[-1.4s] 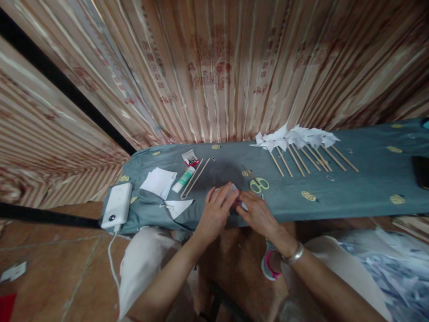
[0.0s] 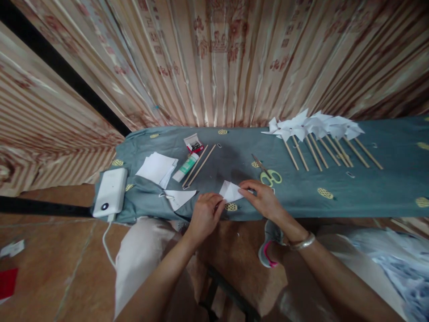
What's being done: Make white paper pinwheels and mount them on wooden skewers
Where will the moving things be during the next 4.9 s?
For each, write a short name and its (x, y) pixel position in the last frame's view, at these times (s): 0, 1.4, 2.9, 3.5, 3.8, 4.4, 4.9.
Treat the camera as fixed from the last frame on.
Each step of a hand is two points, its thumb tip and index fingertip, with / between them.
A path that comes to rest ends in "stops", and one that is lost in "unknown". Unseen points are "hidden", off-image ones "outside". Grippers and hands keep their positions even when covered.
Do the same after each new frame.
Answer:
white paper square: (230, 191) (234, 191) (233, 188) (238, 177) (237, 176) (210, 150) (217, 152)
green-handled scissors: (266, 173) (266, 173) (266, 173) (265, 170) (263, 169) (244, 180) (232, 184)
left hand: (224, 201)/(225, 203) (232, 214)/(235, 197) (217, 204)/(209, 185) (232, 177)/(228, 180) (229, 174)/(225, 174) (202, 151)/(201, 153) (207, 154)/(207, 153)
right hand: (239, 189)/(238, 192) (235, 190)/(237, 187) (249, 194)/(247, 195) (272, 175)/(268, 169) (268, 176)/(269, 173) (246, 183)/(239, 182) (232, 194)/(224, 188)

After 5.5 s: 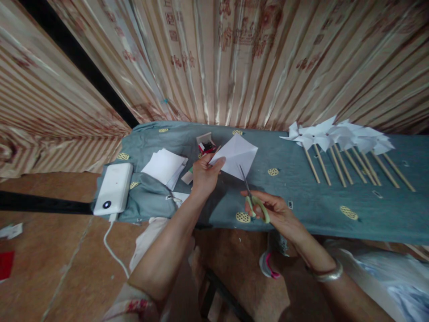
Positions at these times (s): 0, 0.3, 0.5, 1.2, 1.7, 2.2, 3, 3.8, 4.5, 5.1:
left hand: (225, 159)/(224, 157) (225, 159)/(224, 157) (225, 159)/(224, 158) (225, 159)/(224, 160) (228, 161)/(225, 164) stops

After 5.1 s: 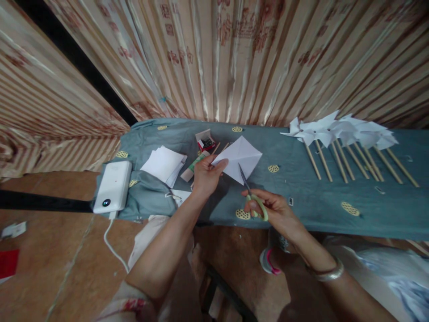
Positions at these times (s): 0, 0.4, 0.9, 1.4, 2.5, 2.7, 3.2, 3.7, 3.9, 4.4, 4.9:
white paper square: (239, 159) (225, 153) (254, 192) (251, 169) (227, 153) (228, 154) (230, 155) (230, 155) (230, 155) (232, 158) (233, 160)
green-handled scissors: (250, 193) (262, 214) (285, 177) (279, 165) (248, 199) stops
left hand: (228, 160)/(226, 162) (218, 156)/(214, 156) (247, 187)/(241, 186) (261, 187)/(251, 190) (232, 162)/(226, 159) (232, 162)/(227, 160) (233, 163)/(229, 162) (233, 163)/(229, 162) (233, 163)/(229, 162) (235, 169)/(229, 165) (235, 170)/(231, 166)
right hand: (248, 202)/(241, 197) (262, 232)/(252, 220) (269, 193)/(273, 177) (260, 175)/(269, 166) (243, 212)/(240, 205) (242, 211)/(239, 204) (242, 210)/(238, 202) (241, 213)/(240, 202) (242, 212)/(240, 202) stops

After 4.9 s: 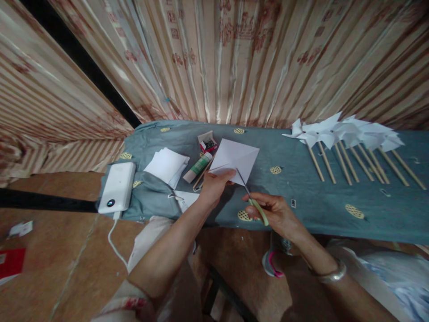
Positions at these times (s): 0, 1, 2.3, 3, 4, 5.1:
white paper square: (235, 161) (237, 162) (226, 154) (256, 185) (234, 157) (241, 161)
green-handled scissors: (251, 198) (251, 197) (256, 204) (285, 168) (270, 196) (266, 200)
left hand: (237, 171)/(233, 167) (239, 174)/(235, 172) (229, 165)/(224, 162) (253, 194)/(252, 189) (230, 162)/(226, 164) (237, 166)/(233, 169)
right hand: (244, 210)/(242, 203) (244, 211)/(243, 203) (252, 220)/(250, 212) (268, 182)/(271, 171) (271, 206)/(257, 200) (263, 210)/(255, 207)

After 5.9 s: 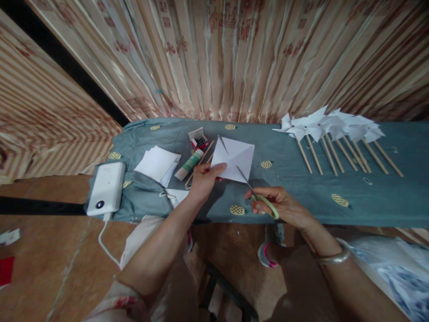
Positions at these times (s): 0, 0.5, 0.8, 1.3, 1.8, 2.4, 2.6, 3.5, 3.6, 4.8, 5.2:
white paper square: (233, 159) (233, 159) (233, 160) (235, 161) (233, 160) (228, 159) (239, 172) (241, 166) (238, 167) (225, 158) (226, 158)
green-handled scissors: (254, 193) (254, 193) (254, 193) (253, 192) (252, 192) (276, 189) (294, 168) (271, 165) (268, 165) (249, 195) (249, 195)
left hand: (228, 164)/(225, 169) (229, 165)/(226, 170) (229, 165)/(227, 171) (230, 167)/(227, 173) (229, 167)/(226, 172) (223, 164)/(221, 167) (232, 174)/(228, 178) (251, 181)/(246, 174) (247, 178)/(241, 173) (231, 167)/(225, 169) (231, 167)/(226, 170)
right hand: (250, 206)/(247, 200) (250, 205)/(248, 201) (250, 206)/(247, 200) (250, 207)/(247, 199) (247, 207)/(246, 200) (274, 198)/(264, 193) (281, 177)/(279, 170) (252, 170)/(262, 165) (248, 172)/(259, 166) (245, 203)/(241, 203) (246, 204)/(241, 203)

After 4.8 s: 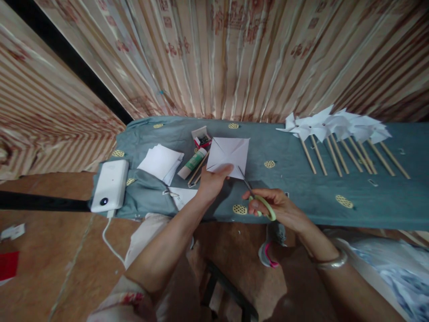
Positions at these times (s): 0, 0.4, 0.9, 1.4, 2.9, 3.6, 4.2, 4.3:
white paper square: (229, 157) (229, 157) (230, 158) (230, 157) (235, 161) (235, 162) (233, 162) (240, 171)
green-handled scissors: (253, 194) (253, 194) (253, 195) (252, 194) (253, 193) (254, 192) (271, 199) (284, 190)
left hand: (234, 166)/(228, 168) (235, 166)/(229, 169) (235, 166)/(229, 166) (234, 166)/(229, 167) (239, 171)/(233, 171) (241, 171)/(234, 174) (239, 171)/(231, 167) (244, 178)/(237, 173)
right hand: (249, 202)/(244, 202) (250, 203)/(244, 202) (250, 204)/(245, 203) (248, 206)/(246, 202) (248, 206)/(246, 201) (248, 206)/(247, 202) (263, 210)/(267, 204) (279, 199)/(286, 192)

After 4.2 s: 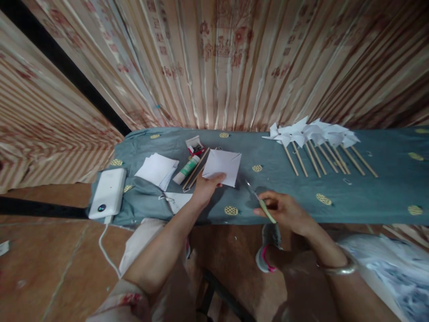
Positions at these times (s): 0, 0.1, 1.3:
white paper square: (223, 167) (229, 174) (236, 184)
green-handled scissors: (259, 199) (270, 191) (272, 176)
left hand: (228, 175)/(222, 172) (233, 181)/(227, 177) (238, 205)/(239, 190)
right hand: (252, 210)/(256, 205) (267, 200)/(273, 194) (276, 178)/(275, 180)

